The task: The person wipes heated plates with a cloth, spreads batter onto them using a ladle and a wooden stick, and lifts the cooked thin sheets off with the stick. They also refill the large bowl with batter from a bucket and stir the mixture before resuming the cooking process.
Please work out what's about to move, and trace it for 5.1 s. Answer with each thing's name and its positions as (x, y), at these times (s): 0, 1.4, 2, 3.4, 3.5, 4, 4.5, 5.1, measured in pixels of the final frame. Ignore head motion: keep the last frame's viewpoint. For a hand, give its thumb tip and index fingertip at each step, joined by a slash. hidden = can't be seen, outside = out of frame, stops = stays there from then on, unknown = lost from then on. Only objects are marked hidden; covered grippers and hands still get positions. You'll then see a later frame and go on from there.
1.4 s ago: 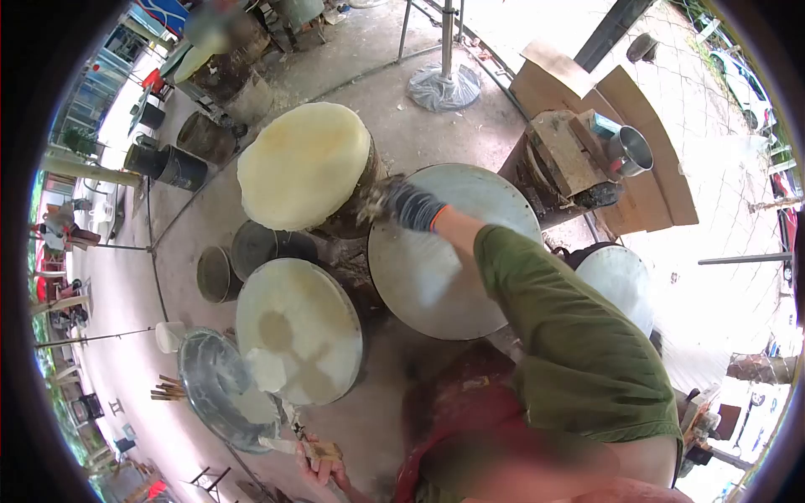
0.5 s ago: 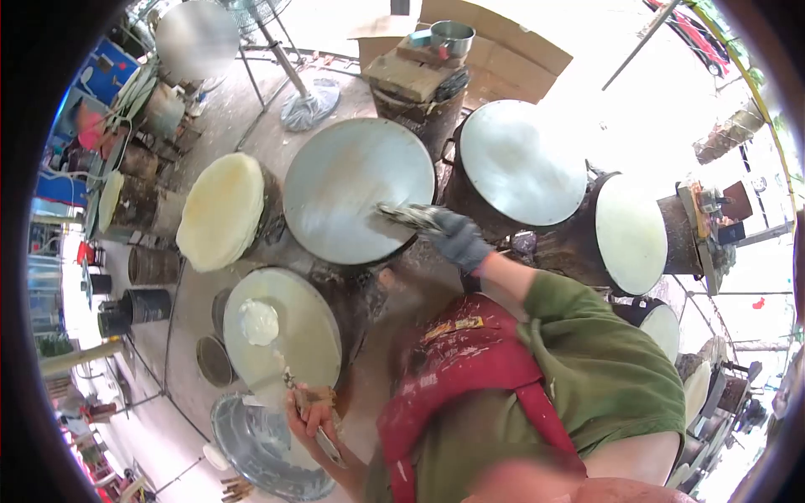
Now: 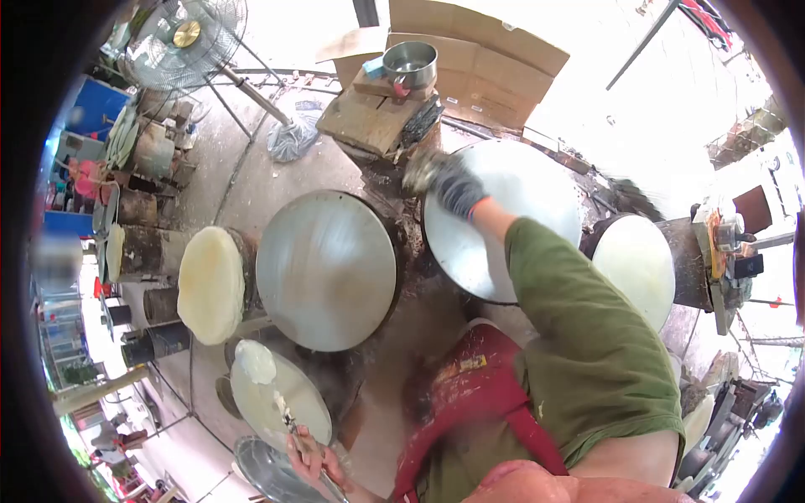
dark greasy wiping cloth: (421, 171) (578, 474) outside (390, 144) (373, 120) (364, 127) stops
metal ladle: (279, 405) (499, 437) (605, 471) (292, 451) (293, 467) outside outside outside
long flat wooden stick: hidden (466, 464) hidden (291, 485) (296, 501) outside outside (316, 493)
left hand: (283, 444)/(297, 433) (461, 456)/(485, 461) (584, 493)/(585, 495) (309, 483)/(318, 476) (312, 496)/(325, 490) outside outside outside
right hand: (435, 178)/(427, 171) (583, 489)/(594, 482) outside (394, 148)/(392, 142) (378, 130)/(377, 130) (252, 430)/(234, 421) outside (330, 500)/(331, 494)

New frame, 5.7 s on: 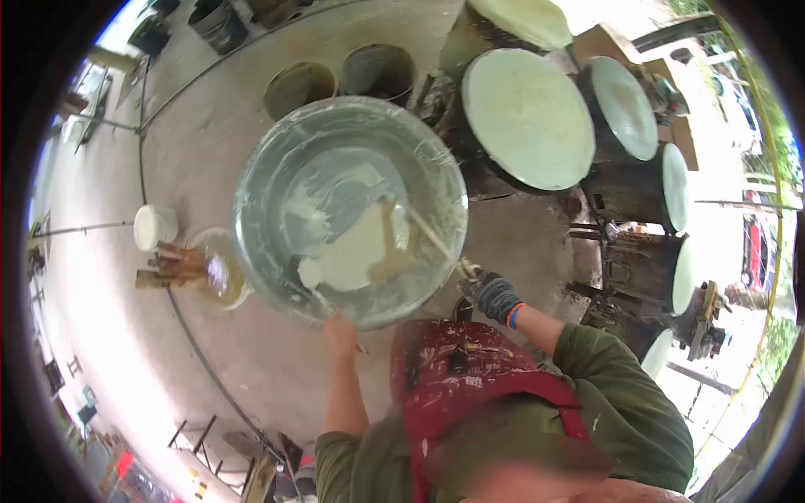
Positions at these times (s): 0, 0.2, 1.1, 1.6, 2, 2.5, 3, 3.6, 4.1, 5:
metal ladle: (324, 302) (327, 291) (391, 271) (468, 367) outside (677, 188) (694, 126) (645, 65) (622, 74) (659, 94)
long flat wooden stick: (436, 240) (420, 250) (441, 287) (508, 366) (640, 331) (638, 210) (666, 157) (656, 114) (662, 114) (637, 96)
left hand: (347, 314)/(346, 313) (344, 301)/(347, 306) (396, 286)/(394, 294) (458, 374)/(469, 377) outside (669, 219)/(662, 234) (693, 129)/(693, 140) (651, 90)/(643, 80) (628, 99)/(626, 101) (668, 118)/(665, 121)
right hand: (462, 284)/(465, 268) (441, 283)/(443, 286) (455, 312)/(450, 317) (538, 393)/(535, 394) (611, 395)/(617, 374) (635, 276)/(631, 260) (666, 200)/(663, 196) (658, 139)/(655, 139) (667, 139)/(664, 138) (651, 125)/(646, 124)

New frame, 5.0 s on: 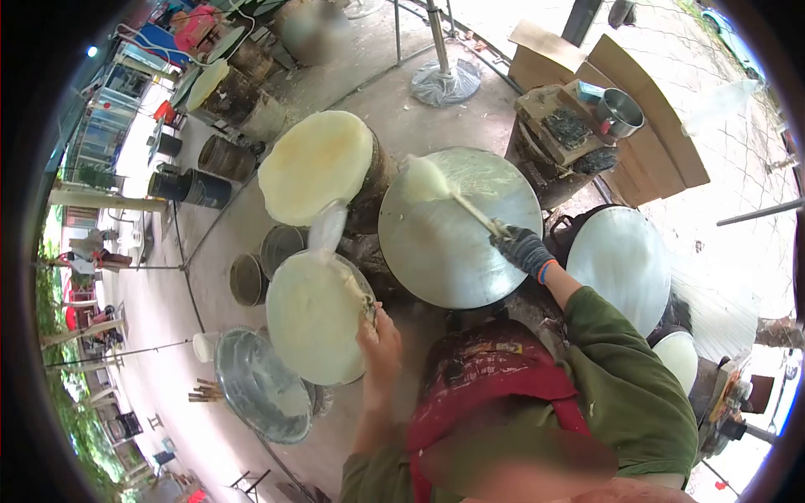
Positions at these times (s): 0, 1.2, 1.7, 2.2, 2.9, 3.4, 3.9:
metal ladle: (352, 284) (369, 279) (406, 311) (334, 324) (360, 360) (410, 349) (410, 343)
long flat wooden stick: (463, 202) (452, 236) (461, 253) (392, 253) (479, 261) (507, 234) (488, 184)
left hand: (380, 314)/(386, 313) (384, 297)/(381, 305) (413, 347)/(405, 347) (351, 362)/(357, 360) (376, 386)/(384, 387) (429, 378)/(435, 380) (428, 371)/(432, 373)
right hand: (497, 241)/(499, 236) (512, 233)/(505, 227) (523, 255)/(514, 246) (412, 309)/(409, 306) (499, 308)/(500, 304) (534, 285)/(536, 283) (534, 204)/(540, 202)

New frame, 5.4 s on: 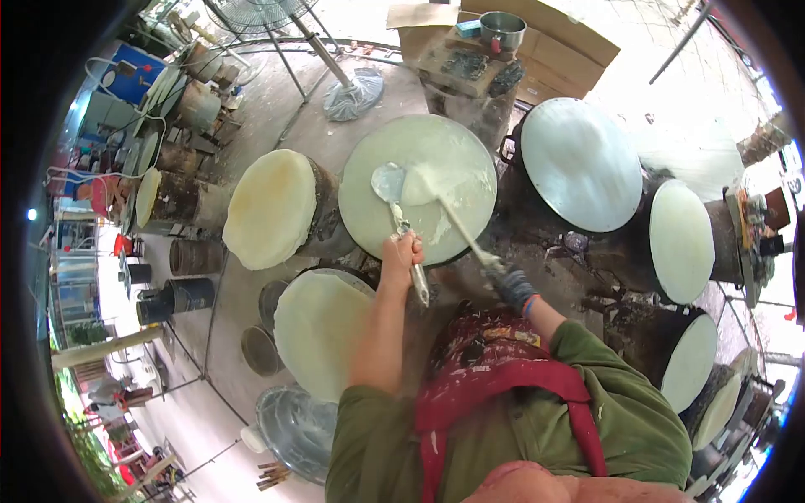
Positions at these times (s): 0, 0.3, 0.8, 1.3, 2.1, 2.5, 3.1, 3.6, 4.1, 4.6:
metal ladle: (400, 220) (400, 245) (468, 155) (629, 150) (524, 120) (526, 143) (535, 180) (518, 194) (542, 172) (580, 224)
long flat wooden stick: (455, 220) (435, 232) (494, 205) (638, 174) (624, 159) (614, 143) (585, 157) (590, 126) (587, 148) (620, 185)
left hand: (411, 232)/(416, 240) (412, 248)/(420, 250) (459, 180)/(480, 191) (636, 155)/(633, 161) (531, 154)/(530, 159) (537, 177)/(536, 184) (549, 208)/(549, 215) (534, 220)/(529, 228) (548, 198)/(539, 199) (575, 253)/(565, 251)
right hand: (489, 270)/(487, 263) (464, 273)/(463, 269) (534, 259)/(531, 254) (644, 219)/(644, 214) (630, 195)/(626, 195) (627, 186)/(626, 182) (625, 184)/(622, 181) (628, 156)/(625, 156) (628, 169)/(623, 170) (635, 238)/(618, 236)

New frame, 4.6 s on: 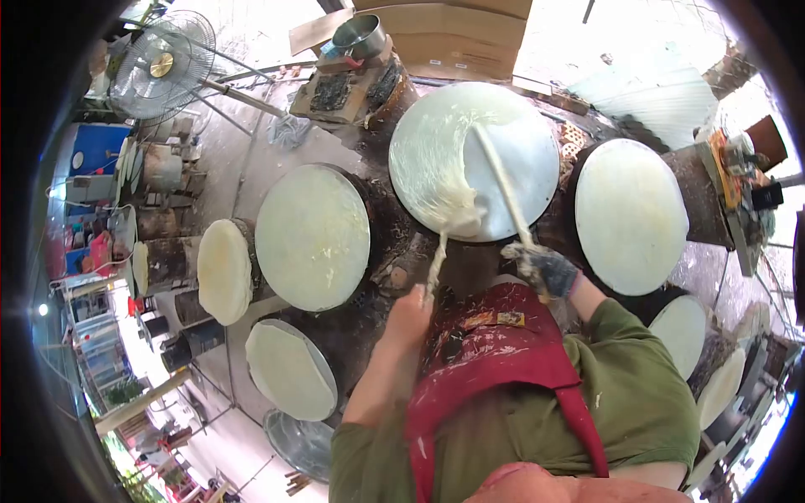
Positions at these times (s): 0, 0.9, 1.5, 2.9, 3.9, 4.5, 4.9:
metal ladle: (439, 258) (370, 284) (420, 268) (436, 269) (454, 218) (391, 301) (294, 452)
long flat wooden stick: (503, 186) (501, 174) (503, 190) (545, 156) (526, 187) (489, 227) (329, 355)
left hand: (429, 295)/(424, 292) (391, 316)/(395, 316) (443, 303)/(446, 304) (459, 302)/(463, 304) (467, 231)/(468, 233) (389, 324)/(404, 328) (311, 465)/(319, 461)
right hand: (530, 250)/(510, 249) (522, 240)/(525, 236) (547, 241)/(549, 228) (564, 209)/(558, 205) (533, 246)/(529, 248) (530, 267)/(531, 257) (375, 376)/(374, 366)

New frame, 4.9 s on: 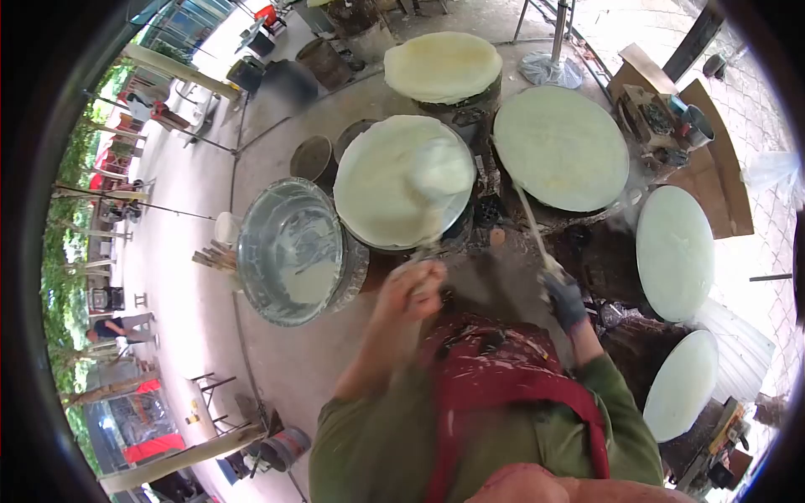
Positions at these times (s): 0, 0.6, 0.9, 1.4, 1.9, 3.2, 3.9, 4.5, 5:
metal ladle: (428, 233) (263, 285) (267, 275) (290, 258) (276, 279) (295, 296) (292, 281) (297, 306) (197, 343)
long flat wooden stick: (530, 216) (424, 94) (379, 21) (341, 44) (345, 93) (300, 292) (289, 272) (281, 314) (251, 344)
thin round cooked sheet: (400, 181) (390, 180) (390, 133) (425, 14) (431, 65) (436, 69) stops
left hand: (422, 267)/(442, 275) (264, 305)/(272, 304) (271, 295)/(279, 291) (292, 278)/(302, 272) (283, 290)/(293, 285) (301, 298)/(303, 303) (291, 297)/(293, 297) (297, 312)/(300, 318) (203, 357)/(209, 357)
right hand: (546, 275)/(543, 268) (424, 163)/(433, 149) (398, 70)/(400, 58) (380, 25)/(378, 24) (384, 73)/(383, 70) (318, 300)/(320, 305) (292, 288)/(296, 292) (290, 331)/(290, 337) (295, 393)/(298, 380)

